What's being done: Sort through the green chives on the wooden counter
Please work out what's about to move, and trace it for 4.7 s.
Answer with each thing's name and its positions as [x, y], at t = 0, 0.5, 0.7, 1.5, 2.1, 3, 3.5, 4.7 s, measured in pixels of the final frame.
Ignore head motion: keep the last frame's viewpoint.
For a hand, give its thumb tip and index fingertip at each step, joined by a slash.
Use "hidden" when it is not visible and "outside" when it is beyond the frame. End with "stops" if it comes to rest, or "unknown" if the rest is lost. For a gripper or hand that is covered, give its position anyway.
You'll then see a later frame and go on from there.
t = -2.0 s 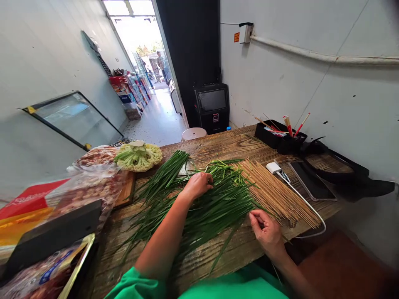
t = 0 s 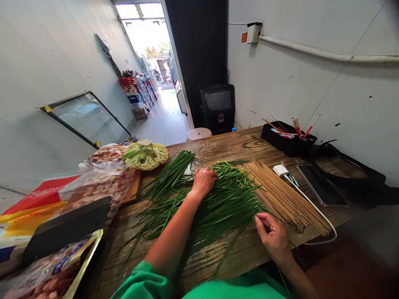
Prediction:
left hand: [216, 178]/[217, 178] [228, 178]/[231, 177] [235, 185]/[239, 184] [236, 185]/[241, 185] [225, 179]/[230, 178] [219, 179]/[221, 176] [227, 176]/[228, 177] [234, 189]/[238, 177]

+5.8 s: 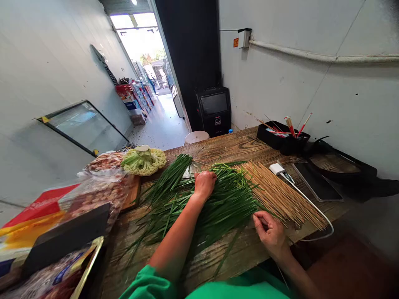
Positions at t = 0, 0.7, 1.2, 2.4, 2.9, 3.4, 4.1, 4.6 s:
left hand: [216, 180]/[216, 180] [226, 186]/[223, 189] [230, 185]/[236, 181] [234, 180]/[235, 183] [237, 183]/[239, 186] [236, 183]/[239, 189] [237, 187]/[238, 193] [237, 189]/[241, 192]

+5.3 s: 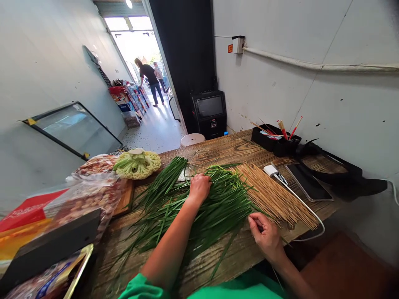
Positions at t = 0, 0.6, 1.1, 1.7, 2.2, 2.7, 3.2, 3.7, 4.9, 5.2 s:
left hand: [211, 183]/[210, 183] [215, 177]/[216, 176] [229, 187]/[231, 186] [230, 189]/[233, 188] [229, 189]/[232, 188] [229, 188]/[232, 187] [230, 189]/[233, 188] [218, 184]/[223, 183] [228, 186]/[233, 185] [228, 188]/[233, 187]

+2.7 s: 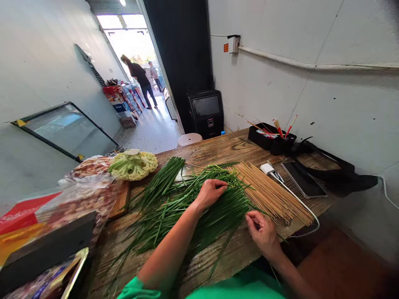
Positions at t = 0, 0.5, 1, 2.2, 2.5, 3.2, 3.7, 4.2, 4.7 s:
left hand: [226, 187]/[229, 186] [227, 188]/[230, 187] [215, 184]/[220, 183] [225, 185]/[230, 184] [225, 187]/[230, 186] [226, 188]/[231, 186] [226, 192]/[234, 191] [217, 181]/[216, 181] [225, 185]/[227, 185]

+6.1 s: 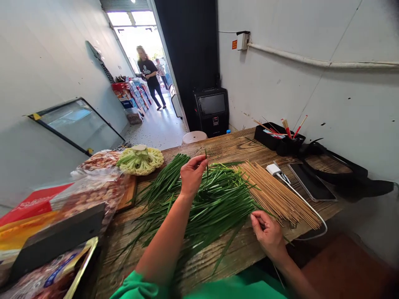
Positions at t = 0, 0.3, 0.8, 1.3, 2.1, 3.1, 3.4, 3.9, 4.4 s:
left hand: [207, 161]/[206, 156] [219, 181]/[221, 182] [220, 187]/[220, 187] [232, 183]/[235, 184] [235, 188]/[238, 189] [213, 194]/[217, 188] [212, 195]/[212, 192] [221, 181]/[222, 181] [225, 180]/[226, 181]

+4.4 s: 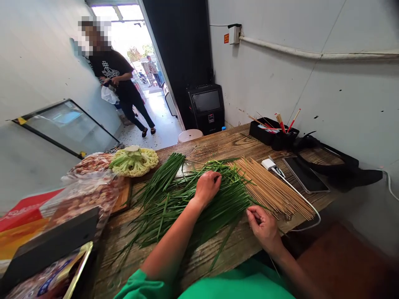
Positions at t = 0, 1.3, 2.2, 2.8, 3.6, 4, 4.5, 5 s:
left hand: [220, 177]/[222, 178] [225, 178]/[228, 177] [228, 183]/[230, 182] [222, 181]/[229, 179] [219, 185]/[220, 183] [224, 178]/[226, 179] [227, 181]/[232, 180] [228, 182]/[232, 181]

